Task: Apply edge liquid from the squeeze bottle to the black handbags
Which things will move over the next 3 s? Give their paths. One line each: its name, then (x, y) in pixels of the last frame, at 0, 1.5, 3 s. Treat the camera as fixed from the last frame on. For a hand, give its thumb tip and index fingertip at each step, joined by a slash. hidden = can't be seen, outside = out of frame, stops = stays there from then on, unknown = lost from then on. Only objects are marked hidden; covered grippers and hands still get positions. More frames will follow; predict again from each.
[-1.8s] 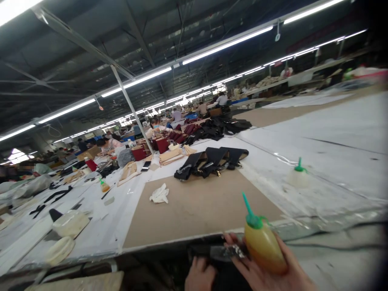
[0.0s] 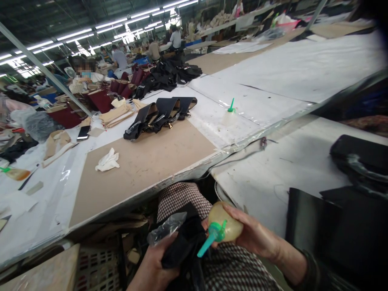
yellow squeeze bottle with green nozzle: (223, 224) (223, 207) (243, 225)
black handbag with plastic-wrapped handles: (182, 242) (176, 244) (172, 252)
left hand: (179, 261)/(186, 252) (178, 262)/(186, 252) (162, 257)/(160, 254)
right hand: (223, 207)/(210, 215) (223, 193)/(209, 202) (246, 210)/(228, 220)

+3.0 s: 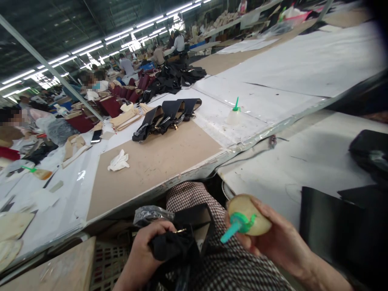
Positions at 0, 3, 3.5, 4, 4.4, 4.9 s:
yellow squeeze bottle with green nozzle: (247, 217) hidden hidden (238, 220) (224, 204) (215, 196)

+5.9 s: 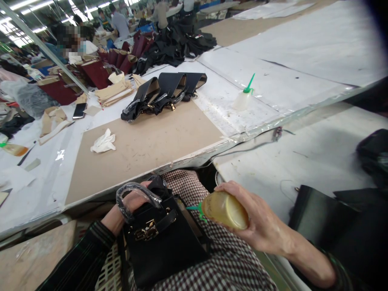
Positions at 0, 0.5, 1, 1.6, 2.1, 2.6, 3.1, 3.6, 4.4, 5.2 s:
yellow squeeze bottle with green nozzle: (224, 211) (231, 225) (239, 218) (232, 221) (233, 230) (246, 209) (218, 202) (207, 200) (211, 206) (210, 211)
black handbag with plastic-wrapped handles: (161, 238) (162, 242) (162, 247) (164, 248) (162, 249) (155, 235) (159, 233) (154, 233) (154, 240) (154, 247)
left hand: (163, 198)/(163, 194) (163, 200)/(165, 194) (163, 203)/(165, 197) (165, 202)/(166, 198) (165, 204)/(165, 198) (146, 216)/(151, 202) (154, 231)/(162, 222) (152, 234)/(156, 227) (155, 245)/(157, 240) (147, 270)/(149, 270)
right hand: (220, 217)/(217, 190) (232, 233)/(219, 205) (228, 223)/(227, 198) (222, 229)/(224, 198) (226, 238)/(221, 212) (241, 205)/(239, 192) (211, 203)/(216, 188) (201, 201)/(204, 188) (204, 207)/(207, 193) (204, 211)/(207, 199)

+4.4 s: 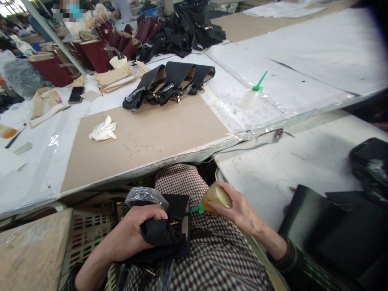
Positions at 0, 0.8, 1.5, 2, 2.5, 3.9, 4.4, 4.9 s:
yellow squeeze bottle with green nozzle: (216, 200) (214, 205) (217, 205) (220, 205) (220, 206) (221, 211) (229, 227) (225, 212)
left hand: (160, 235)/(163, 230) (152, 259)/(155, 258) (154, 256)/(156, 255) (155, 254)/(158, 253) (156, 253)/(158, 254) (157, 249)/(158, 251) (159, 249)/(158, 250) (160, 245)/(158, 246)
right hand: (209, 201)/(211, 187) (209, 204)/(211, 192) (210, 205)/(213, 191) (214, 206)/(218, 192) (216, 201)/(217, 198) (216, 209)/(218, 200) (222, 223)/(220, 217) (218, 207)/(218, 202)

